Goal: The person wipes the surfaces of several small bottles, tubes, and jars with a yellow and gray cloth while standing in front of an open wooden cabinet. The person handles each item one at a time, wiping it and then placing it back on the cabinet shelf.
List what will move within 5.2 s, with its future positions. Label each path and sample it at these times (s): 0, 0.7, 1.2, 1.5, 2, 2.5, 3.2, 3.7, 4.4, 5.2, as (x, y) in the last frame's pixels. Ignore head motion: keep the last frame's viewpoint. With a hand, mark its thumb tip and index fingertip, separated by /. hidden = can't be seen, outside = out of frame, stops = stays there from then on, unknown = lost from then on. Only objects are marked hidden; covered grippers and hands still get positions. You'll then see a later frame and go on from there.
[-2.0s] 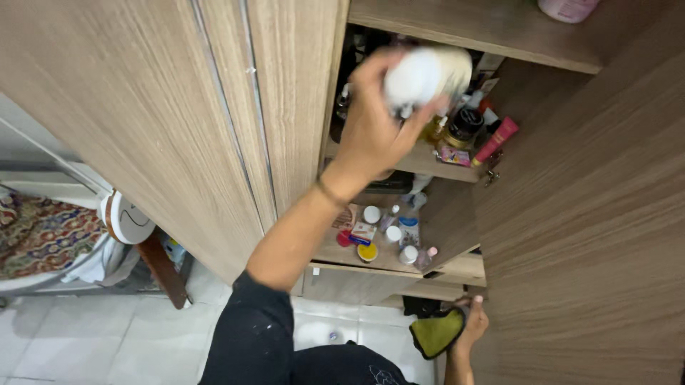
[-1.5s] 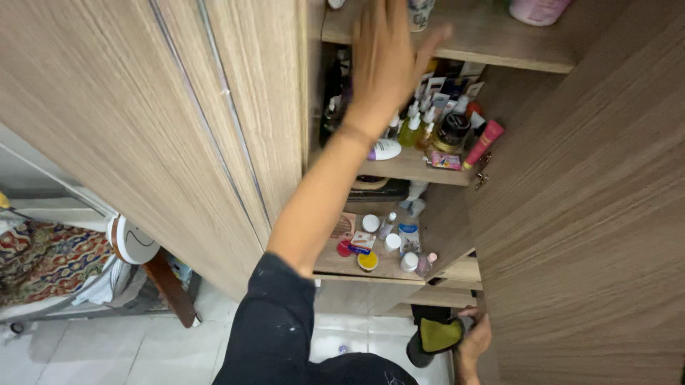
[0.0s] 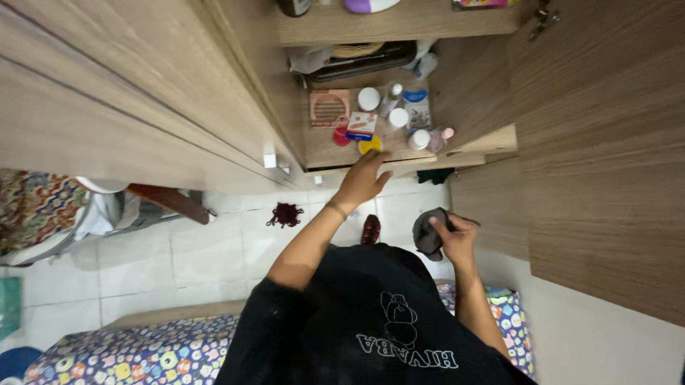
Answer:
yellow and gray cloth: (430, 232) (454, 221) (447, 209) (456, 212) (447, 208) (444, 214) (449, 216) (430, 184) (347, 197) (403, 215)
small white round jar: hidden (388, 140) hidden hidden hidden (333, 158) stops
white jar with blue label: (398, 119) (398, 119) (398, 119) (398, 119) (398, 119) (398, 119) (402, 134) (372, 186) (379, 200) (389, 222)
left hand: (390, 173)/(388, 153) (392, 152)/(385, 134) (355, 157)/(346, 137) (357, 151)/(347, 137) (338, 165)/(337, 145) (392, 142)/(399, 120) (403, 142)/(398, 126) (369, 184)/(386, 181) (358, 206)/(361, 212) (393, 246)/(387, 204)
right hand: (433, 221)/(437, 218) (471, 217)/(470, 215) (466, 213)/(467, 210) (473, 215)/(473, 211) (465, 208)/(464, 206) (462, 212)/(461, 210) (467, 215)/(466, 211) (448, 212)/(449, 188) (366, 236)/(355, 213) (404, 214)/(409, 178)

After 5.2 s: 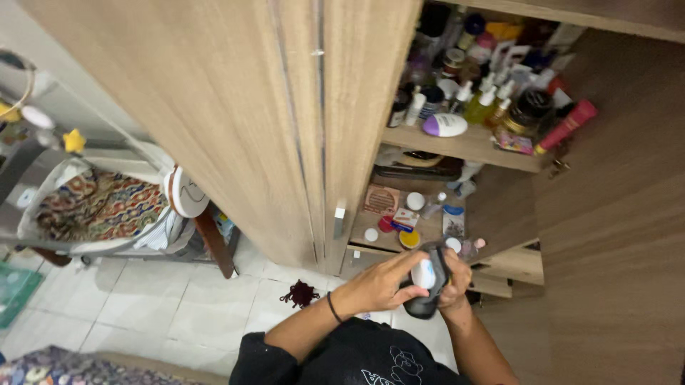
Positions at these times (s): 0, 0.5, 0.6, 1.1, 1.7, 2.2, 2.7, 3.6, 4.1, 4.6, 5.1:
yellow and gray cloth: (430, 282) (424, 253) (433, 264) (424, 262) (429, 278) (420, 257) (420, 258) (443, 260) (430, 261) (428, 266) (427, 271)
white jar with blue label: (424, 275) (420, 266) (416, 266) (407, 253) (416, 270) (400, 250) (416, 247) (449, 240) (445, 242) (437, 251) (439, 259)
left hand: (425, 293)/(428, 256) (415, 283)/(416, 244) (412, 283)/(412, 248) (405, 270)/(401, 236) (414, 286)/(414, 252) (413, 273)/(391, 243) (405, 243)/(415, 225) (436, 266)/(440, 227) (421, 259)/(443, 244) (415, 268)/(438, 238) (421, 271)/(443, 247)
right hand: (433, 280)/(441, 254) (449, 274)/(442, 242) (439, 275)/(438, 242) (445, 249)/(432, 226) (454, 248)/(436, 239) (436, 263)/(429, 244) (406, 270)/(420, 242) (431, 258)/(436, 233) (436, 254)/(436, 239) (418, 271)/(430, 237) (435, 257)/(432, 245)

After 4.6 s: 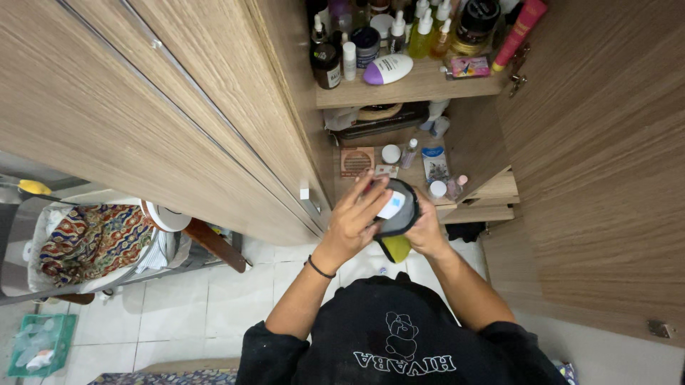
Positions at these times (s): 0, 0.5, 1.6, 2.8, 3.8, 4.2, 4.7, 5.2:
yellow and gray cloth: (399, 217) (406, 220) (400, 223) (385, 237) (415, 219) (402, 214) (411, 225) (395, 212)
white jar with blue label: (391, 204) (394, 211) (393, 206) (375, 227) (400, 217) (387, 204) (370, 187) (385, 202)
left hand: (383, 224)/(391, 190) (389, 225)/(398, 197) (392, 225)/(392, 193) (373, 233)/(382, 205) (396, 226)/(395, 198) (394, 226)/(400, 208) (387, 211)/(368, 178) (387, 224)/(384, 207)
right hand: (390, 225)/(394, 188) (409, 204)/(403, 192) (410, 200)/(398, 194) (400, 201)/(382, 201) (422, 177)/(395, 182) (413, 186)/(399, 188) (385, 209)/(390, 192) (386, 208)/(388, 197)

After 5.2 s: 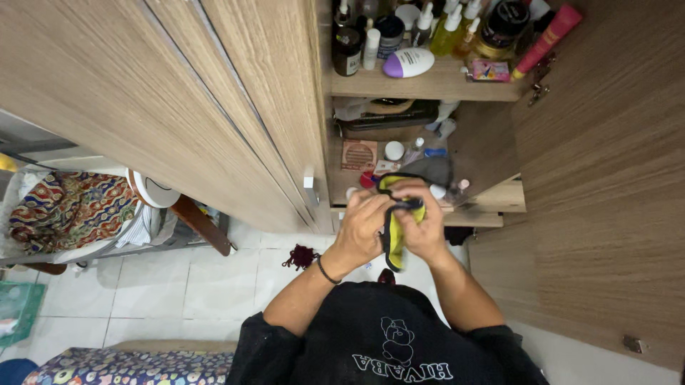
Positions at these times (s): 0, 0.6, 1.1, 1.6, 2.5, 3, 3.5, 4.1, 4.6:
yellow and gray cloth: (404, 211) (397, 244) (420, 181) (384, 248) (412, 188) (386, 240) (400, 220) (404, 225) (410, 227)
white jar with blue label: (395, 198) (411, 218) (392, 217) (393, 217) (394, 206) (395, 214) (389, 200) (391, 221) (390, 205)
left hand: (393, 222)/(393, 204) (417, 238)/(411, 201) (390, 227)/(389, 201) (394, 231)/(398, 201) (385, 219)/(385, 193) (397, 232)/(395, 199) (399, 223)/(387, 187) (391, 228)/(397, 205) (400, 226)/(394, 184)
right hand: (395, 205)/(399, 194) (410, 190)/(385, 192) (423, 202)/(400, 187) (416, 187)/(395, 193) (437, 192)/(414, 179) (419, 183)/(396, 189) (428, 181)/(404, 177) (417, 188)/(393, 193) (425, 193)/(404, 186)

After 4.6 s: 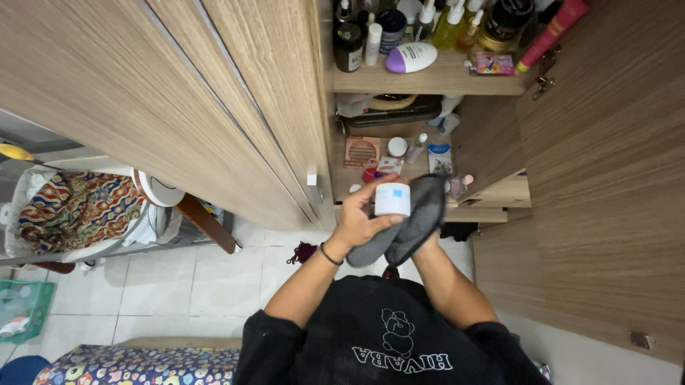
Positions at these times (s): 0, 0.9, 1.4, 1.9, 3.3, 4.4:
yellow and gray cloth: (412, 222) (389, 238) (430, 212) (411, 210) (408, 212) (452, 247)
white jar with blue label: (392, 200) (399, 218) (397, 197) hidden (398, 220) outside
left hand: (403, 221)/(396, 179) (399, 234)/(403, 203) (400, 219)/(393, 169) (400, 229)/(408, 199) (404, 232)/(408, 205) outside
right hand: (427, 188)/(405, 181) (420, 185)/(401, 192) (439, 178)/(420, 177) (417, 202)/(406, 191) (410, 210)/(406, 194) (471, 235)/(466, 233)

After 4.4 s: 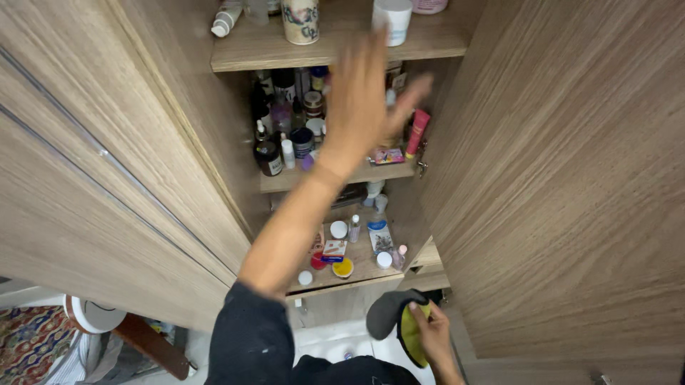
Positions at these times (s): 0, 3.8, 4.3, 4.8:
yellow and gray cloth: (400, 321) (284, 247) (381, 325) (437, 326)
left hand: (420, 96)/(388, 50) (268, 249)/(273, 235) (362, 315)/(364, 301) (386, 261)/(380, 242)
right hand: (414, 305)/(410, 304) (365, 164)/(370, 129) (403, 311)/(401, 315) (465, 319)/(459, 324)

